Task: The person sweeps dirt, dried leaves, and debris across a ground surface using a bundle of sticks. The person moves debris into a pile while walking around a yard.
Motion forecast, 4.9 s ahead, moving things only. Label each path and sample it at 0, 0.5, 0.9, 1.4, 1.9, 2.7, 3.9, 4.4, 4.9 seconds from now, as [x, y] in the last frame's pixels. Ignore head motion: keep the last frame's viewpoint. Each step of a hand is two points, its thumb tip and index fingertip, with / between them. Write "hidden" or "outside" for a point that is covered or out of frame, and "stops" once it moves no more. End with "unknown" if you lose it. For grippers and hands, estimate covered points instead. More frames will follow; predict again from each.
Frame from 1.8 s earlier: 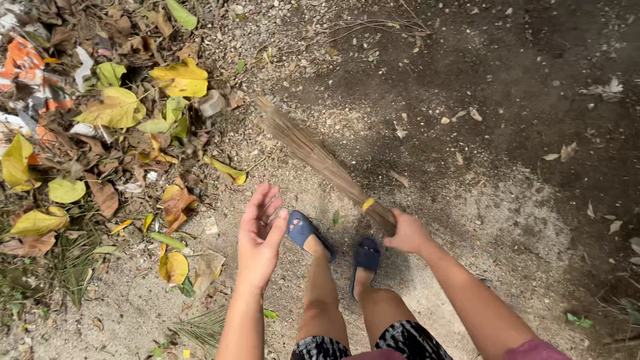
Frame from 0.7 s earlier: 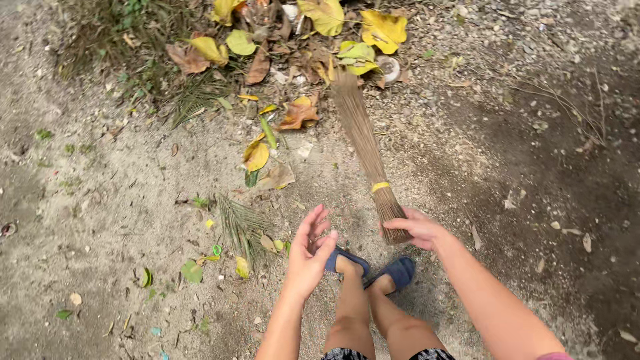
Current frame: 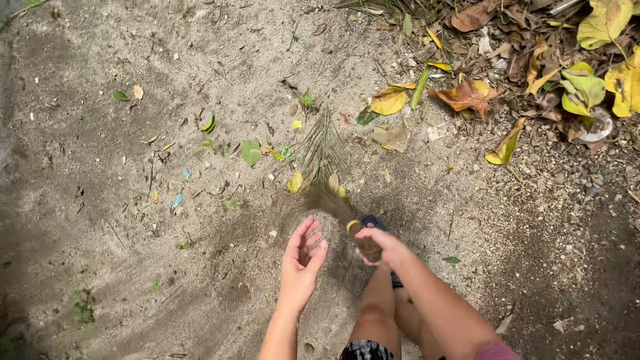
stick broom with yellow band: [342, 215] [360, 235] [492, 125] [440, 258] [574, 78] [233, 238] [417, 58] [154, 186] [148, 169]
green palm frond: [322, 152] outside [577, 11] [577, 11] hidden hidden hidden hidden hidden
left hand: [324, 247]/[310, 220] [340, 221]/[322, 194] [375, 239]/[355, 212] [446, 235]/[418, 202] [394, 266]/[364, 237] [175, 343]/[160, 325] [194, 200]/[184, 181] [66, 231]/[59, 219] [12, 251]/[13, 241]
right hand: [356, 235]/[355, 241] [384, 288]/[382, 286] [502, 167]/[501, 170] [460, 273]/[457, 279] [515, 165]/[514, 163] [259, 246]/[263, 249] [375, 103]/[385, 103] [176, 235]/[180, 236] [168, 183]/[184, 186]

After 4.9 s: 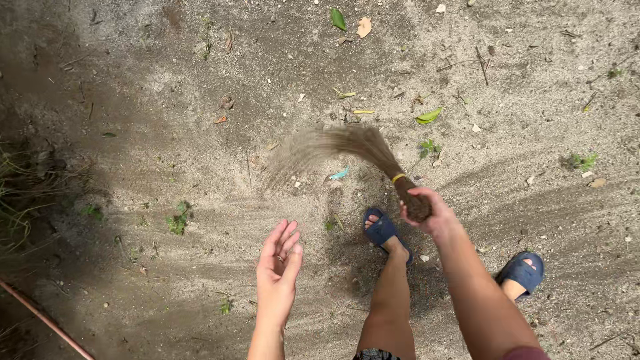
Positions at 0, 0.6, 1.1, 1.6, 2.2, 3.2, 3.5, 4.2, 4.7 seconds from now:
stick broom with yellow band: [378, 155] [304, 259] outside [455, 227] outside [553, 108] outside [383, 12] [509, 4]
left hand: [299, 249]/[284, 223] [328, 217]/[313, 186] [385, 224]/[371, 188] [479, 262]/[464, 221] outside outside outside outside outside
right hand: [411, 194]/[407, 195] [312, 281]/[311, 279] [532, 262]/[528, 259] [476, 271]/[461, 273] outside/[634, 240] [555, 177]/[535, 178] outside [390, 72]/[383, 78] [534, 46]/[516, 60]

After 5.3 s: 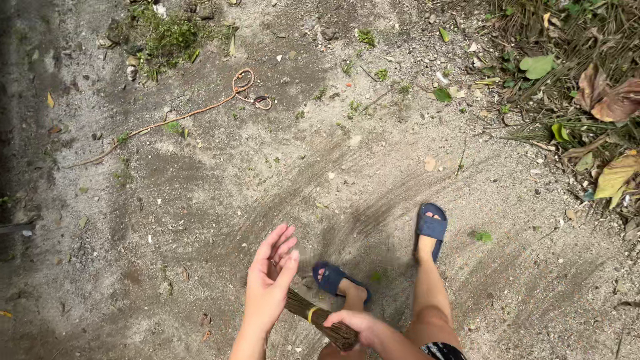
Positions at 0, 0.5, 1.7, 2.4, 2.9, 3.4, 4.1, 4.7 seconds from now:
stick broom with yellow band: [303, 308] [584, 97] outside outside outside outside outside outside
left hand: [295, 255]/[283, 226] [431, 168]/[411, 138] outside unknown
right hand: [324, 319]/[325, 327] [566, 125]/[561, 133] outside outside outside outside outside unknown

